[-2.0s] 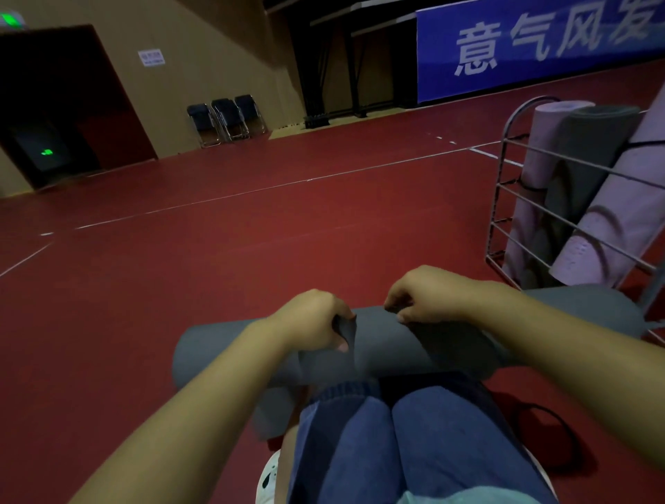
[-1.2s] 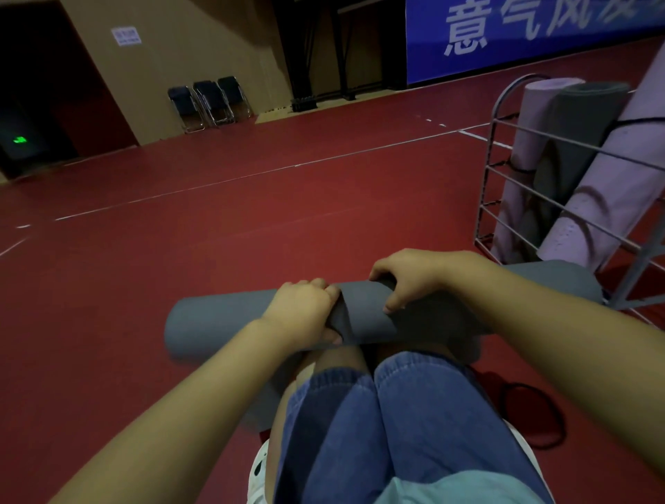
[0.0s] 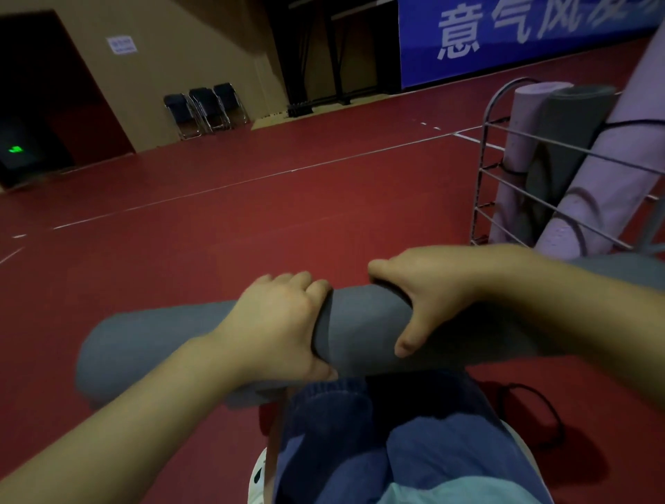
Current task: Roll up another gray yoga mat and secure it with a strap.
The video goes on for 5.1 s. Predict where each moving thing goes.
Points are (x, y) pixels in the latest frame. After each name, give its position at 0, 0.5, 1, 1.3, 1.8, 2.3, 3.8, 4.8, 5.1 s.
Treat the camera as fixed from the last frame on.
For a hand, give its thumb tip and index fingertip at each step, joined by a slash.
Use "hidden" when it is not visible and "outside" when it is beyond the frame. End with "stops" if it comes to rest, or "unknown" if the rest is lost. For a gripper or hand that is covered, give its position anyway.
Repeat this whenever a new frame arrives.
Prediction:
gray yoga mat: (374, 330) (373, 354) (368, 346) (367, 336) (366, 325) (363, 317) (368, 369) (372, 348) (372, 339)
left hand: (337, 374)/(320, 301) (340, 383)/(341, 335) (338, 357)/(338, 315) (337, 358)/(339, 304) (335, 331)/(335, 293) (326, 341)/(332, 286) (332, 416)/(329, 349) (319, 349)/(329, 303) (330, 358)/(339, 302)
right hand: (397, 353)/(380, 294) (392, 355)/(370, 309) (379, 346)/(354, 306) (376, 321)/(356, 297) (376, 331)/(361, 291) (378, 321)/(360, 281) (401, 408)/(373, 340) (364, 341)/(345, 299) (361, 326)/(348, 295)

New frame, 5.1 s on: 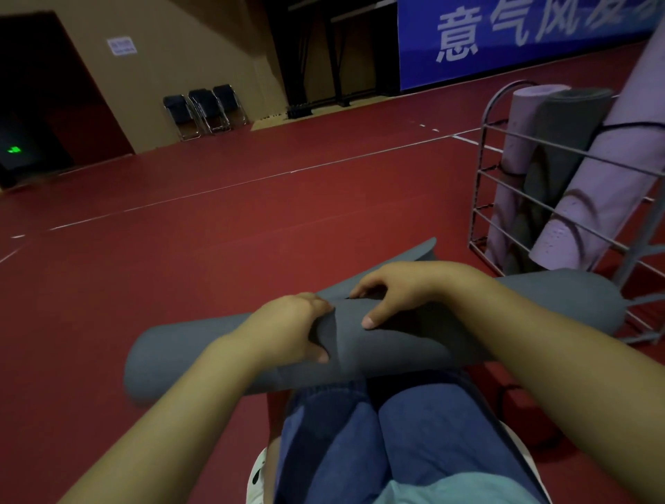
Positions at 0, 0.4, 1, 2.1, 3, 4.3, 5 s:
gray yoga mat: (369, 339) (364, 327) (356, 316) (357, 379) (349, 369) (343, 328) (351, 388)
left hand: (327, 358)/(336, 302) (323, 330)/(330, 296) (325, 354)/(326, 279) (326, 435)/(330, 352) (319, 337)/(314, 296) (316, 378)/(316, 296) (305, 441)/(330, 345)
right hand: (359, 326)/(345, 295) (374, 328)/(355, 290) (382, 319)/(359, 280) (401, 424)/(372, 347) (366, 386)/(326, 327) (365, 365)/(344, 298) (369, 428)/(365, 356)

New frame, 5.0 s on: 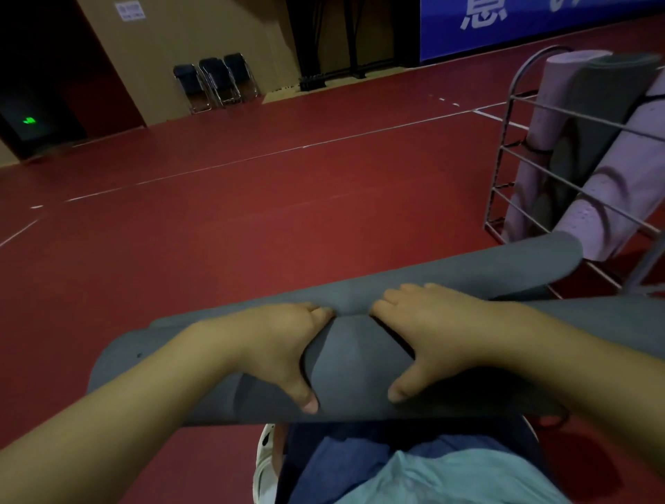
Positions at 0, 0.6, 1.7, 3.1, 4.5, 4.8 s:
gray yoga mat: (364, 358) (367, 348) (372, 305) (360, 316) (312, 233) (317, 194)
left hand: (317, 407)/(343, 316) (315, 381)/(341, 301) (337, 360)/(338, 266) (330, 301)/(318, 276) (194, 242)/(233, 228) (256, 166)/(280, 163)
right hand: (381, 397)/(379, 328) (361, 283)/(358, 271) (370, 320)/(373, 271) (372, 284)/(344, 276) (320, 247)/(282, 163) (341, 138)/(337, 170)

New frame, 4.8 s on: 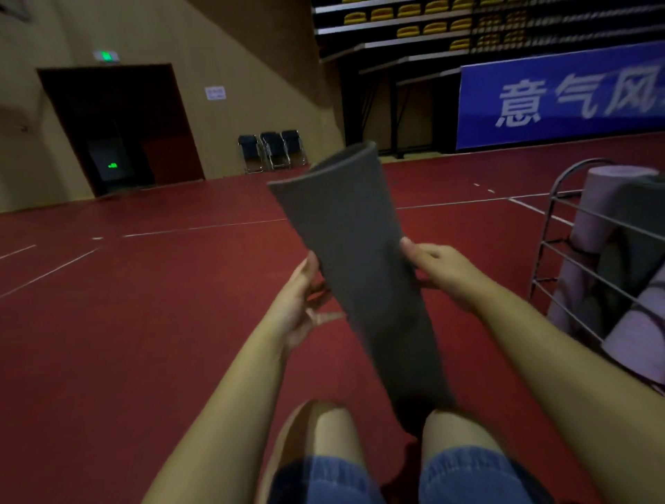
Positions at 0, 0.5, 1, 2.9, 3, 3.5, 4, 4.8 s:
gray yoga mat: (369, 286) (387, 322) (397, 299) (401, 346) (397, 308) (399, 241) (414, 304) (405, 314)
left hand: (316, 255)/(336, 251) (348, 265)/(351, 263) (379, 193)/(376, 229) (386, 304)/(385, 306) (379, 299)/(374, 273) (368, 265)/(377, 224) (399, 224)/(392, 217) (394, 240)/(394, 241)
right hand: (401, 242)/(389, 264) (430, 232)/(425, 251) (434, 194)/(425, 209) (427, 304)/(416, 314) (430, 289)/(435, 272) (443, 257)/(453, 229) (450, 223)/(435, 233) (413, 241)/(422, 234)

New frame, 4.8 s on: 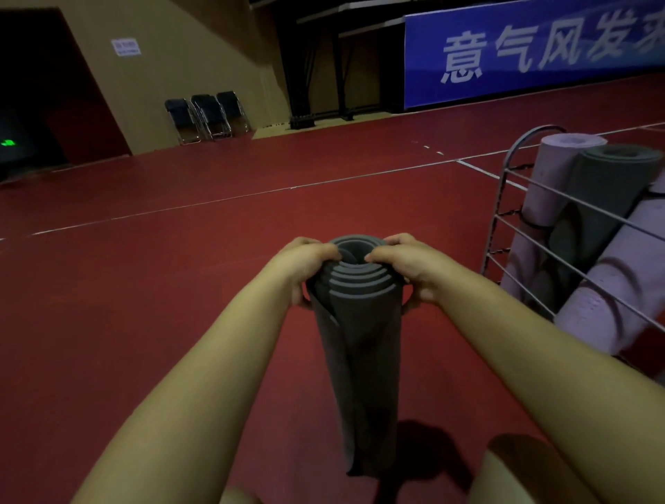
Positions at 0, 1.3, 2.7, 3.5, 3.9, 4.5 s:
gray yoga mat: (362, 351) (368, 366) (445, 344) (399, 328) (367, 401) (372, 377)
black elastic strap: hidden hidden outside (418, 291) (393, 316) (357, 294)
left hand: (341, 258)/(342, 258) (340, 268)/(335, 284) (461, 433)/(474, 409) (380, 290)/(364, 246) (349, 305)/(363, 268) (355, 339)/(333, 350)
right hand: (365, 257)/(375, 244) (376, 253)/(384, 263) (515, 487)/(530, 495) (407, 277)/(399, 276) (358, 327)/(336, 289) (370, 261)/(360, 246)

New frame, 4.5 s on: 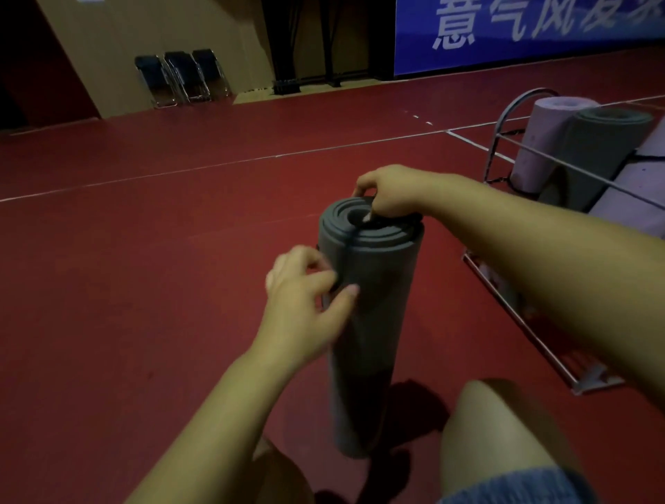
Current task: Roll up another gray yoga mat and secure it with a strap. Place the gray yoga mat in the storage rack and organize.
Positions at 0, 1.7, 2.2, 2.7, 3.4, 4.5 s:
gray yoga mat: (366, 327) hidden (437, 247) outside outside outside
black elastic strap: (351, 247) hidden hidden outside outside outside

